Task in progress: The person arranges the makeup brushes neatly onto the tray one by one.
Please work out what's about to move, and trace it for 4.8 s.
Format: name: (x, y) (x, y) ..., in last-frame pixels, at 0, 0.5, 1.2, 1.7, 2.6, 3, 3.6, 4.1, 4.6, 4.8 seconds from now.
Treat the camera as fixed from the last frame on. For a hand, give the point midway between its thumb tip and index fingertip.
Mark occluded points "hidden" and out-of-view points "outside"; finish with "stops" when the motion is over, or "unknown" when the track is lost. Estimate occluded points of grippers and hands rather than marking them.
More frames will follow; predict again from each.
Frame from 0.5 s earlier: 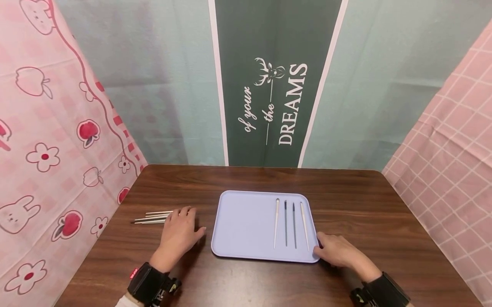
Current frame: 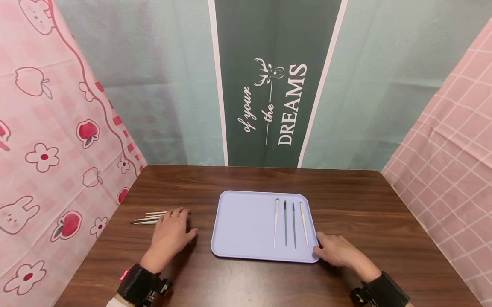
dark green makeup brush: (166, 222) (166, 222) (166, 222) (166, 222) (166, 223) (166, 224) (169, 230) (174, 225) (180, 227) (184, 229)
left hand: (193, 223) (181, 227) (176, 230) (174, 232) (173, 231) (171, 231) (172, 231) (178, 226) (185, 232) (187, 233)

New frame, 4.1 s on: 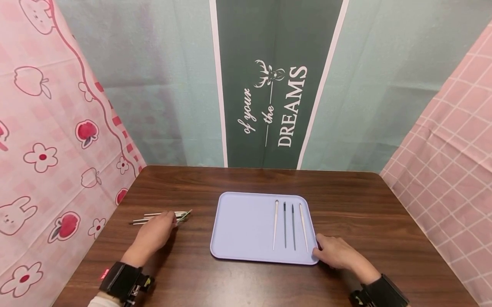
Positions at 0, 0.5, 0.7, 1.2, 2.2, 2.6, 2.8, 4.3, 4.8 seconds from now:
dark green makeup brush: (174, 226) (180, 228) (183, 230) (194, 230) (215, 223) (223, 222) (228, 223) (255, 224) (260, 224)
left hand: (177, 227) (184, 234) (186, 234) (198, 231) (220, 223) (227, 221) (232, 220) (261, 222) (267, 223)

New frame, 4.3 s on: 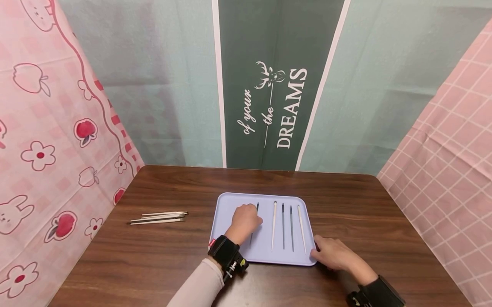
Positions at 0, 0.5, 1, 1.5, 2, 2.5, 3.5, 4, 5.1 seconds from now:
dark green makeup brush: (254, 224) (258, 225) (263, 225) stops
left hand: (260, 222) (266, 224) (270, 224) (272, 224) (271, 224) (271, 223) (263, 214) (247, 215) (201, 219)

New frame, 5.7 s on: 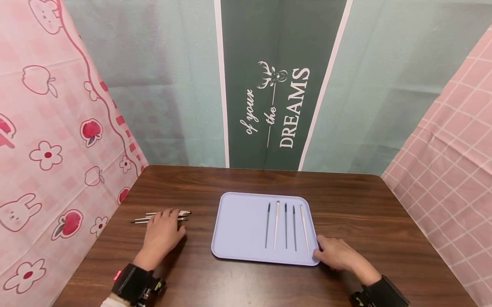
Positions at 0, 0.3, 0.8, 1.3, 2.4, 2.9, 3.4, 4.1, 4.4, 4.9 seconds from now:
white makeup brush: (161, 220) (161, 220) (161, 220) (161, 220) (161, 224) (166, 226) (173, 226) (187, 228) (193, 227) (208, 225)
left hand: (182, 222) (177, 224) (171, 227) (172, 229) (168, 228) (171, 228) (176, 224) (191, 224) (198, 222) (213, 220)

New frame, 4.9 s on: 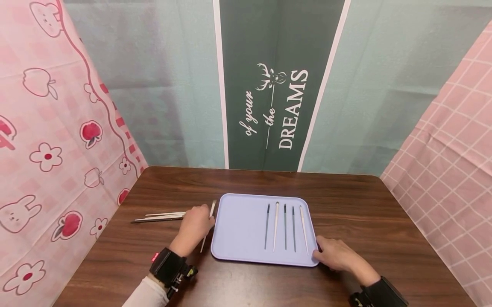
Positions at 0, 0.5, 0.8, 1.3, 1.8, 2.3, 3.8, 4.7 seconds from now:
white makeup brush: (208, 226) (224, 224) (231, 224) (239, 224) (245, 225) (252, 225) (258, 226) (258, 227)
left hand: (213, 221) (228, 220) (234, 219) (241, 218) (248, 219) (255, 220) (262, 220) (259, 215)

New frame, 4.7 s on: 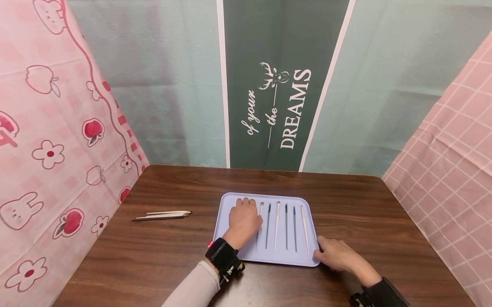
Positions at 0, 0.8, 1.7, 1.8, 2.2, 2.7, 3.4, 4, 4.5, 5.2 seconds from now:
left hand: (260, 214) (230, 217) (192, 222) (189, 222) (179, 223) (172, 224) (169, 223) (167, 224) (168, 223) (172, 220)

